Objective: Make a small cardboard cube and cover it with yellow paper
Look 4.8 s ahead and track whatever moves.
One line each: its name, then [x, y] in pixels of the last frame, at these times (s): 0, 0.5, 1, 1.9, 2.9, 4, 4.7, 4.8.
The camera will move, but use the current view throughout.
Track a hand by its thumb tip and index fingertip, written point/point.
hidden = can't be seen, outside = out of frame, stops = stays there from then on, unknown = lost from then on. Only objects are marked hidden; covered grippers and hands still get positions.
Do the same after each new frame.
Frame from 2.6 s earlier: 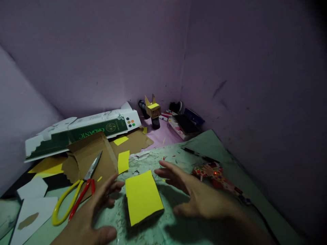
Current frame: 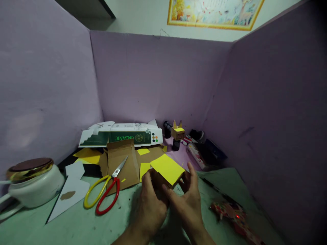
small cardboard box: [165, 181] [166, 183] [162, 193] [166, 188] [166, 191] [160, 176] stops
large yellow paper rectangle: [170, 172] [172, 172] [173, 184] [173, 162] stops
narrow yellow paper strip: [160, 161] [161, 161] [165, 172] [171, 157] [165, 161] stops
colorful patterned hot glue gun: [232, 216] [232, 216] [232, 216] [232, 216] [236, 217] [198, 194] [190, 203] [190, 204]
left hand: [166, 187]/[153, 170] [166, 190]/[153, 170] [167, 202]/[155, 177] [162, 203]/[153, 177] [164, 203]/[157, 178] [155, 185]/[146, 170] stops
right hand: [164, 181]/[187, 163] [163, 184]/[187, 164] [175, 170]/[172, 174] [174, 159]/[173, 166] [247, 235]/[246, 237] [196, 213]/[188, 205] [190, 223]/[182, 204] [190, 223]/[182, 204]

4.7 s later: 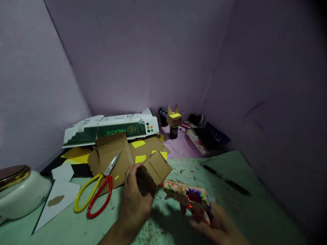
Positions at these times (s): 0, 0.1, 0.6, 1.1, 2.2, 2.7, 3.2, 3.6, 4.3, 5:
small cardboard box: [154, 171] [154, 172] [154, 172] [154, 171] [160, 179] [158, 178] [159, 177] [159, 178] [163, 181] [163, 178]
colorful patterned hot glue gun: [189, 198] [189, 198] [190, 195] [193, 189] [198, 183] [201, 181] [201, 181] [198, 185] [204, 181] [196, 195]
left hand: [151, 182]/[140, 164] [151, 181]/[140, 165] [151, 181]/[140, 165] [153, 183]/[138, 166] [148, 189]/[146, 168] [146, 186]/[144, 166] [145, 188]/[146, 167] [145, 190]/[147, 168] [145, 194]/[150, 170] [147, 194]/[154, 170]
right hand: [189, 220]/[180, 198] [189, 220]/[181, 198] [189, 218]/[187, 215] [190, 208]/[188, 205] [194, 201]/[195, 196] [199, 198]/[190, 183] [199, 198]/[188, 183] [195, 204]/[185, 192] [200, 196]/[194, 191] [193, 219]/[188, 211]

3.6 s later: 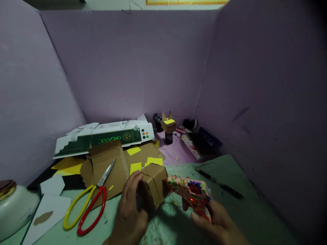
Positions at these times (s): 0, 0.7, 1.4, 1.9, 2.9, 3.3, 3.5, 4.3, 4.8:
colorful patterned hot glue gun: [191, 192] [198, 187] [190, 203] [188, 211] [195, 201] [192, 206] [196, 199] [196, 201] [211, 170]
left hand: [140, 200]/[141, 176] [140, 205]/[145, 178] [142, 204]/[148, 179] [144, 196]/[143, 175] [141, 200]/[143, 175] [140, 201]/[144, 176] [141, 198]/[140, 173] [141, 200]/[142, 174] [154, 209]/[142, 179]
right hand: [189, 212]/[180, 200] [194, 203]/[188, 198] [187, 228]/[183, 220] [190, 234]/[177, 200] [192, 221]/[185, 204] [197, 232]/[181, 200] [198, 222]/[186, 198] [200, 223]/[185, 197] [209, 180]/[204, 175]

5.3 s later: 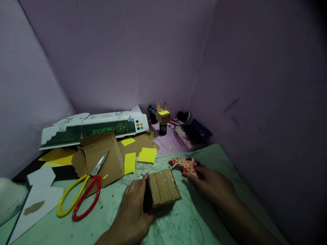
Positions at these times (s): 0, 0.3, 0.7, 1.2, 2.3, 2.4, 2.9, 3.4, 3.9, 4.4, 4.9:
small cardboard box: [163, 190] [165, 194] [172, 202] stops
large yellow paper rectangle: [147, 157] [147, 157] [147, 157] [151, 155] [169, 175] [168, 177] [169, 188] [169, 191] [171, 198] stops
left hand: [158, 207]/[152, 177] [161, 219]/[152, 182] [130, 186]/[135, 176] [143, 161]/[144, 160] [139, 171]/[144, 181] [148, 176]/[148, 186] [152, 185]/[149, 195] [154, 189]/[148, 196] [158, 199]/[154, 203] [159, 201]/[154, 208] [127, 193]/[125, 204]
right hand: [188, 172]/[191, 178] [193, 175]/[192, 168] [195, 172]/[190, 168] [195, 165]/[190, 163] [178, 172]/[181, 176] [178, 176]/[181, 179] [178, 187]/[184, 193] [177, 192]/[185, 199] [179, 197]/[191, 203] [183, 199]/[188, 205] [190, 214]/[185, 206]

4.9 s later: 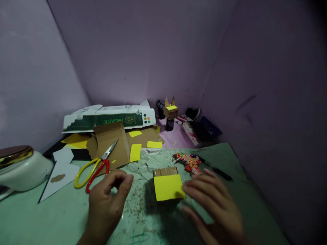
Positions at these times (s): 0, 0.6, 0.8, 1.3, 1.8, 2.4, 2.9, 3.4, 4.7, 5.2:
large yellow paper rectangle: [169, 187] [169, 187] [169, 187] [169, 187] [169, 187] [169, 187] [169, 187] [171, 194] [167, 186] [167, 186]
left hand: [130, 174]/[128, 183] [157, 205]/[154, 167] [159, 201]/[156, 169] [168, 203]/[156, 169] [158, 210]/[149, 165] [166, 205]/[155, 170] [162, 205]/[156, 171] [158, 201]/[159, 173] [162, 201]/[156, 165] [161, 209]/[169, 182]
right hand: [186, 200]/[181, 192] [162, 223]/[156, 187] [162, 221]/[155, 190] [192, 215]/[194, 174] [176, 200]/[186, 163] [179, 199]/[181, 177] [188, 176]/[187, 183] [187, 183]/[183, 188] [186, 177]/[192, 182] [173, 204]/[164, 186]

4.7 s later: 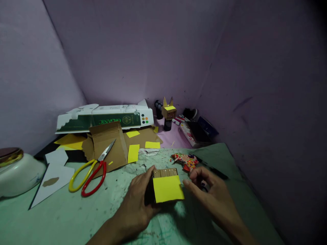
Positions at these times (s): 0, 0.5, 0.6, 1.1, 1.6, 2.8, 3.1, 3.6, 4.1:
narrow yellow paper strip: [152, 145] [152, 145] [152, 145] [152, 145] [154, 145] [164, 166] [164, 168] [164, 168] [146, 152]
left hand: [161, 203]/[155, 167] [161, 212]/[169, 184] [162, 210]/[170, 187] [138, 157]/[136, 149] [156, 137]/[153, 135] [159, 162]/[155, 160] [158, 164]/[156, 163] [158, 165]/[157, 163] [142, 152]/[136, 150]
right hand: [186, 178]/[191, 183] [173, 206]/[164, 188] [169, 203]/[163, 186] [205, 155]/[195, 153] [188, 139]/[183, 144] [175, 165]/[181, 169] [175, 166]/[181, 170] [173, 167]/[182, 171] [194, 180]/[201, 183]

